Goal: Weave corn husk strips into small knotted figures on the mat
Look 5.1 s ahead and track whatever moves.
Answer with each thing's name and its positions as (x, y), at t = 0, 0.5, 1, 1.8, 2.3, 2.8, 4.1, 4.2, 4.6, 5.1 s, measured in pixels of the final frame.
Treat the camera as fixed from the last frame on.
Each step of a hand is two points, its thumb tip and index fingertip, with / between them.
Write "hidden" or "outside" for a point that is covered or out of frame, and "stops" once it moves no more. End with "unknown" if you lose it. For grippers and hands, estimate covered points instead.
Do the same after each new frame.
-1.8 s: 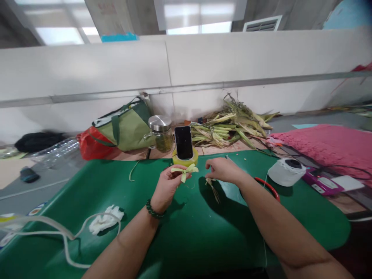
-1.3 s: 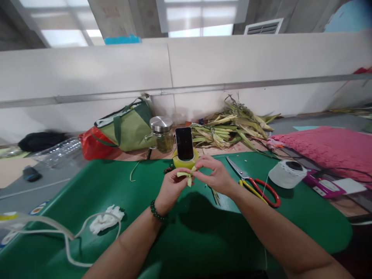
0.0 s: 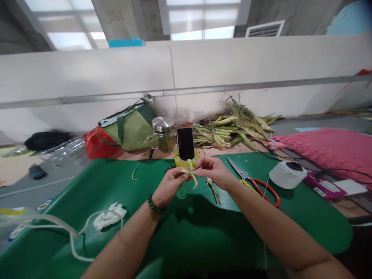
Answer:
green woven husk figure with long strands: (191, 174) (189, 168) (186, 171) (187, 169) (193, 172) (192, 171) (182, 169) (182, 170) (185, 169) (190, 181)
left hand: (193, 173)/(193, 175) (195, 174)/(192, 169) (194, 171)/(191, 170) (193, 172)/(192, 171) (198, 174)/(197, 177) (196, 171)/(196, 175) (185, 163)/(185, 165) (185, 164)/(184, 167) (190, 168)/(189, 172) (202, 184)/(198, 188)
right hand: (193, 173)/(197, 168) (191, 167)/(196, 166) (189, 170)/(198, 169) (192, 173)/(194, 172) (192, 166)/(197, 172) (190, 166)/(197, 172) (186, 173)/(186, 181) (185, 175)/(187, 183) (192, 168)/(196, 174) (187, 178)/(190, 182)

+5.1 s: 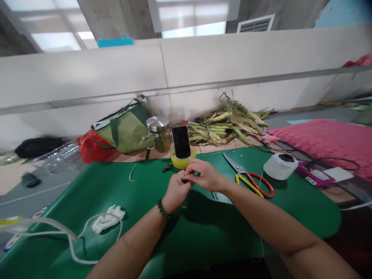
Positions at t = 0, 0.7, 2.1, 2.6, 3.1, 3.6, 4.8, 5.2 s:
green woven husk figure with long strands: (186, 179) (190, 172) (186, 174) (190, 173) (196, 173) (191, 178) (192, 183) (189, 173)
left hand: (199, 181)/(195, 185) (196, 174)/(195, 179) (194, 173)/(192, 175) (197, 177)/(194, 177) (204, 187)/(203, 188) (196, 175)/(198, 176) (201, 195)/(199, 190) (190, 179)/(188, 174)
right hand: (183, 176)/(187, 180) (187, 168)/(193, 174) (187, 171)/(194, 169) (188, 170)/(197, 166) (196, 163)/(203, 159) (191, 171)/(199, 168) (192, 173)/(196, 171) (187, 176)/(189, 169)

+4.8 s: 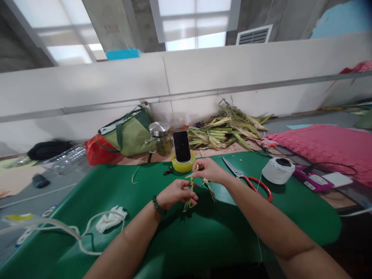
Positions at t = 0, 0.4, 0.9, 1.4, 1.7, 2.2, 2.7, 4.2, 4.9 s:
green woven husk figure with long strands: (191, 186) (189, 177) (182, 172) (173, 176) (182, 175) (189, 176) (184, 182) (174, 201) (174, 201)
left hand: (200, 198)/(198, 192) (189, 182)/(188, 177) (186, 172)/(187, 171) (182, 173)/(181, 173) (189, 177)/(188, 177) (190, 178)/(188, 177) (189, 176)/(185, 178) (184, 177)/(186, 180) (186, 175)/(187, 176)
right hand: (191, 176)/(195, 174) (186, 178)/(188, 172) (184, 173)/(190, 166) (182, 176)/(190, 172) (182, 175)/(188, 179) (180, 173)/(189, 176) (183, 173)/(186, 174) unknown

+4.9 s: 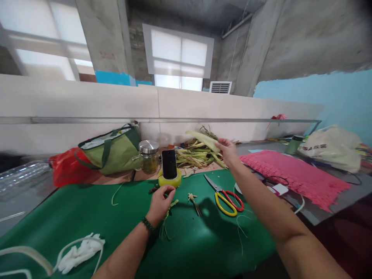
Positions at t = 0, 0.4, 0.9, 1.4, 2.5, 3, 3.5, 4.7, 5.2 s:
wide pale corn husk leaf: (203, 139) (169, 172) (174, 172) (180, 179) (181, 176) (178, 175) stops
left hand: (176, 189)/(176, 192) (189, 177)/(188, 180) (179, 179)/(176, 187) (184, 182)/(181, 190) (189, 187)/(187, 188) (189, 188)/(187, 190) (190, 189)/(186, 190) (189, 189)/(186, 191) (187, 189)/(185, 194)
right hand: (213, 143)/(218, 141) (190, 172)/(195, 174) (188, 171)/(189, 179) (185, 187)/(185, 183) stops

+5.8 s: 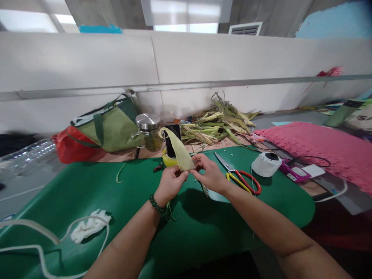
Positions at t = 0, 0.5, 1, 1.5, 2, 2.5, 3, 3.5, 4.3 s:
small pale knotted husk figure: (204, 188) (204, 188) (204, 188) (204, 188) (204, 188) (204, 188) (200, 179) (197, 173) (197, 186)
wide pale corn husk leaf: (181, 152) (190, 156) (29, 63) (209, 146) (202, 148) stops
narrow pale corn husk strip: hidden (199, 157) (209, 153) (231, 142) (202, 169) (192, 164) (172, 166) (170, 165) (183, 171)
left hand: (190, 172)/(189, 175) (199, 183)/(194, 185) (105, 131)/(100, 150) (212, 143)/(209, 147) (210, 165)/(203, 169) (198, 161)/(193, 164) (182, 161)/(177, 164) (182, 161)/(179, 164) (186, 165)/(183, 170)
right hand: (192, 171)/(191, 163) (202, 158)/(199, 150) (225, 152)/(221, 145) (236, 146)/(234, 144) (204, 185)/(202, 172) (198, 173)/(198, 177) (199, 182)/(199, 179) (197, 172)/(199, 174) (197, 176)/(190, 173)

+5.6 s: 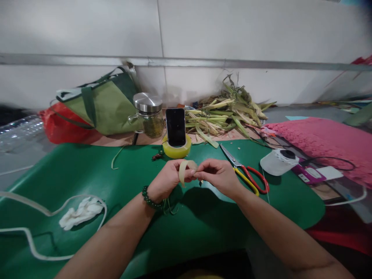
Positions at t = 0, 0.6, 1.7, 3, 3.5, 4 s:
narrow pale corn husk strip: (184, 168) (191, 172) (200, 154) (206, 161) (194, 175) (205, 175)
left hand: (203, 171)/(197, 175) (200, 172)/(196, 166) (199, 170)/(198, 168) (202, 168)/(198, 170) stops
right hand: (192, 175)/(198, 175) (195, 174)/(196, 174) (198, 169)/(198, 169) (196, 167)/(200, 166) stops

